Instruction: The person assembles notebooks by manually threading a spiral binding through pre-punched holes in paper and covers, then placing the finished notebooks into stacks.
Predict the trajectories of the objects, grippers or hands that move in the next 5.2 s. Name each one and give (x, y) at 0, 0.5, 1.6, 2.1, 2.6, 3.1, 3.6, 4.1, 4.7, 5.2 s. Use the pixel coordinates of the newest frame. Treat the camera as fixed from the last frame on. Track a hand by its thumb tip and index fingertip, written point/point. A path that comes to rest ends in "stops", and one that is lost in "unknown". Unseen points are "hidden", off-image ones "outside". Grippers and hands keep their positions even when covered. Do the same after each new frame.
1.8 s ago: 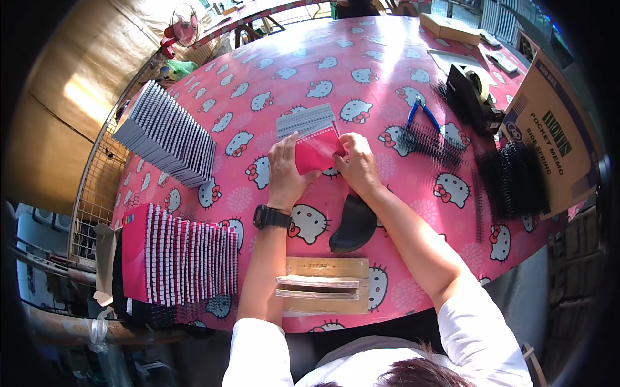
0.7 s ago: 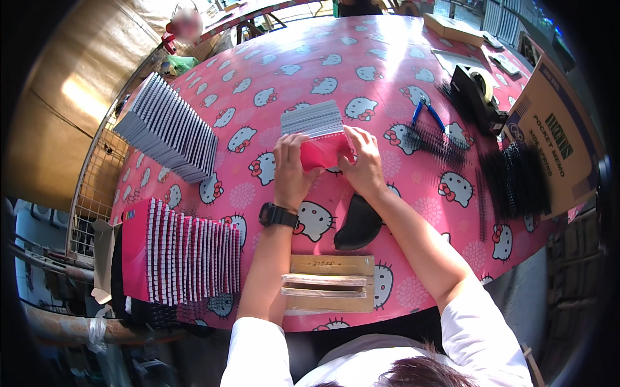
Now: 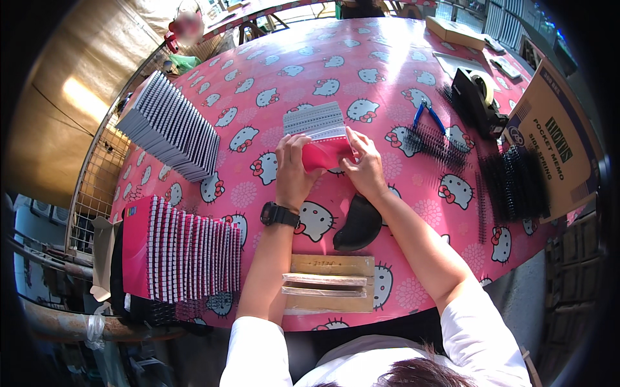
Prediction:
pink-covered pocket notebook: (325, 153) (326, 152) (327, 155) (324, 161) (325, 163) (336, 153) (336, 205) (371, 291) (332, 288) (327, 276)
left hand: (324, 171)/(308, 138) (325, 171)/(308, 138) (322, 171)/(310, 138) (320, 168)/(306, 146) (320, 169)/(307, 146) (324, 170)/(335, 144) (312, 209)/(316, 197) (344, 295)/(351, 287) (313, 309)/(292, 258) (296, 271)/(290, 250)
right hand: (339, 160)/(346, 127) (346, 159)/(343, 130) (355, 143)/(348, 139) (342, 156)/(333, 155) (338, 153)/(335, 153) (350, 150)/(352, 144) (361, 220)/(355, 195) (391, 290)/(389, 277) (367, 299)/(369, 274) (357, 259)/(351, 243)

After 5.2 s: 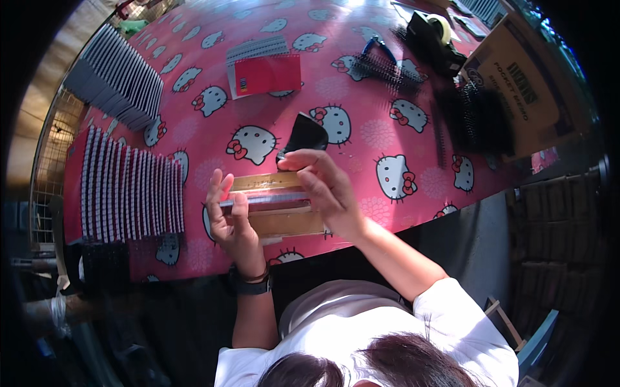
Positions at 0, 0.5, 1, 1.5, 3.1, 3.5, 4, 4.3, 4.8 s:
pink-covered pocket notebook: (269, 199) (272, 199) (279, 201) (283, 198) (271, 193) (272, 193) (252, 190) (254, 189) (261, 190)
black curved rubber pad: (305, 138) (305, 138) (305, 138) (305, 138) (333, 196) (325, 178) (295, 179) (258, 156) (263, 151)
black spiral binding coil: hidden hidden (388, 113) (354, 184) hidden (305, 190) (318, 191) (290, 188) (283, 185)
left hand: (236, 197)/(228, 177) (227, 198)/(220, 177) (309, 203)/(296, 169) (305, 204)/(310, 190) (278, 205)/(257, 178) (274, 203)/(257, 179) (245, 201)/(222, 179) stops
right hand: (301, 177)/(292, 158) (430, 118)/(438, 121) (408, 147)/(394, 122) (348, 190)/(339, 180) (383, 212)/(328, 187) (341, 182)/(309, 159) (302, 177)/(281, 160) (278, 177)/(265, 162) (273, 169)/(269, 148)

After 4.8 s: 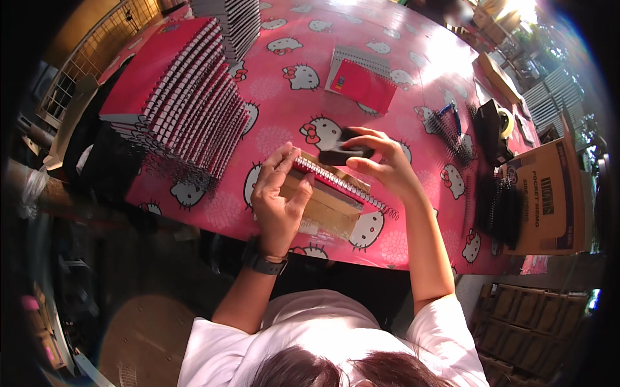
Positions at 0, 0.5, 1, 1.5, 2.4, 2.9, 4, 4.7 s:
pink-covered pocket notebook: (329, 181) (374, 197) (372, 203) (338, 165) (150, 61) (155, 67) (157, 60) (157, 60)
pink-covered pocket notebook: (363, 86) (363, 86) (363, 86) (363, 86) (363, 86) (363, 86) (346, 92) (347, 86)
black curved rubber pad: (346, 149) (376, 153) stops
black spiral binding coil: (347, 187) (386, 205) (375, 201) (397, 168) (129, 60) (136, 56) hidden hidden
left hand: (310, 178)/(300, 151) (358, 198)/(359, 189) (367, 203)/(363, 189) (313, 188)/(297, 152) (120, 91)/(125, 66) (96, 96)/(117, 70) (324, 89)/(318, 77) (322, 90)/(318, 80)
right hand: (350, 169)/(349, 149) (364, 207)/(376, 186) (374, 208)/(380, 193) (377, 135)/(391, 78) (190, 19)/(207, 6) (206, 27)/(215, 22) (367, 101)/(376, 89) (366, 96)/(376, 90)

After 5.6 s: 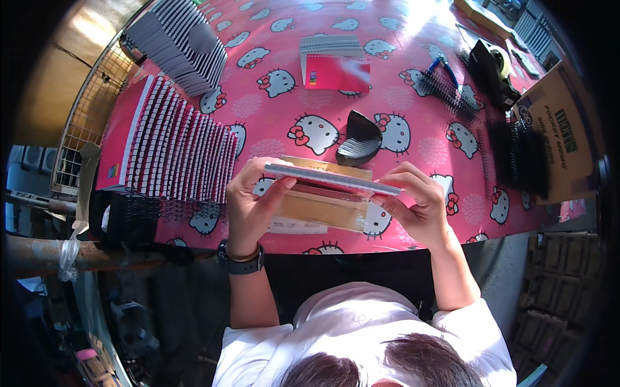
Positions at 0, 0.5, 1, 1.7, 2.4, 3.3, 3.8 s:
pink-covered pocket notebook: (331, 181) (327, 184) (327, 188) (329, 184) (325, 184) (323, 191) (326, 192)
black curved rubber pad: (360, 140) (360, 140) (360, 140) (360, 140) (360, 140) (391, 162) (375, 164)
black spiral binding coil: (483, 160) (483, 160) (484, 156) (409, 195) (406, 203) (408, 228) (403, 207)
left hand: (291, 179)/(286, 169) (300, 172)/(289, 148) (363, 203)/(368, 189) (373, 207)/(378, 180) (375, 211)/(381, 191) (372, 213)/(370, 194) (340, 205)/(338, 185)
right hand: (374, 202)/(379, 184) (358, 180)/(351, 158) (483, 145)/(486, 141) (407, 198)/(399, 188) (397, 198)/(384, 169) (419, 182)/(390, 161) (396, 198)/(380, 168)

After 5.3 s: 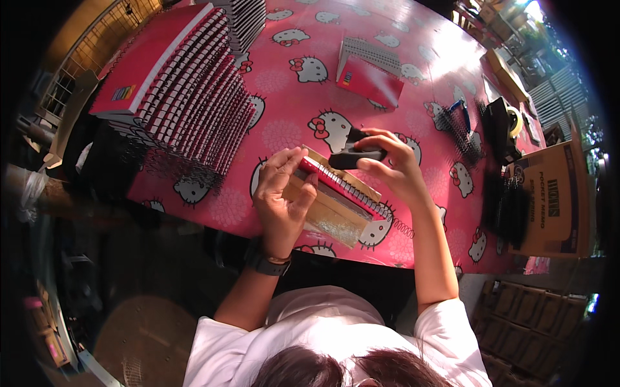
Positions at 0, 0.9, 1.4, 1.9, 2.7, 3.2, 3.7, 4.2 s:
pink-covered pocket notebook: (339, 187) (351, 186) (371, 197) (386, 202) (355, 197) hidden (132, 59) (135, 51)
black curved rubber pad: (356, 152) (325, 157) stops
black spiral binding coil: (360, 196) (365, 190) (373, 193) (390, 204) (369, 190) hidden (164, 76) (168, 64)
left hand: (311, 179)/(303, 151) (332, 182)/(332, 164) (359, 193)/(360, 182) (364, 200)/(367, 190) (355, 192)/(324, 187) (119, 70)/(110, 24) (95, 74)/(127, 58) (80, 102)/(120, 70)
right hand: (359, 162)/(362, 143) (354, 197)/(353, 170) (373, 201)/(376, 181) (366, 208)/(385, 189) (367, 195)/(377, 178) unknown

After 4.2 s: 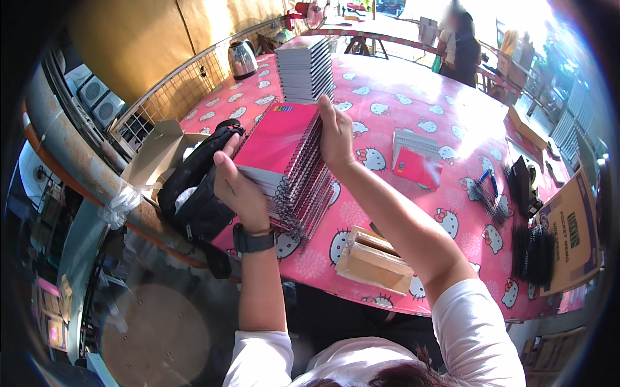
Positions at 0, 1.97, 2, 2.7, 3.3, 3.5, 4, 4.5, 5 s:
pink-covered pocket notebook: (277, 137) (292, 134) stops
pink-covered pocket notebook: (417, 168) (417, 168) (418, 170) (413, 162) (386, 148) (410, 159) stops
left hand: (213, 154)/(238, 140) (379, 199)/(382, 192) (380, 194)/(383, 186) (389, 163)/(381, 152) (369, 145)/(376, 145) (382, 149)/(392, 150) (384, 151)/(396, 153) (384, 150)/(397, 151) (379, 149)/(389, 149)
right hand: (322, 97)/(310, 115) (432, 173)/(447, 166) (428, 174)/(443, 165) (418, 178)/(432, 167) (432, 162)/(429, 159) (426, 152)/(417, 151) (425, 153)/(416, 152) (424, 154)/(414, 153) (425, 155)/(424, 149)

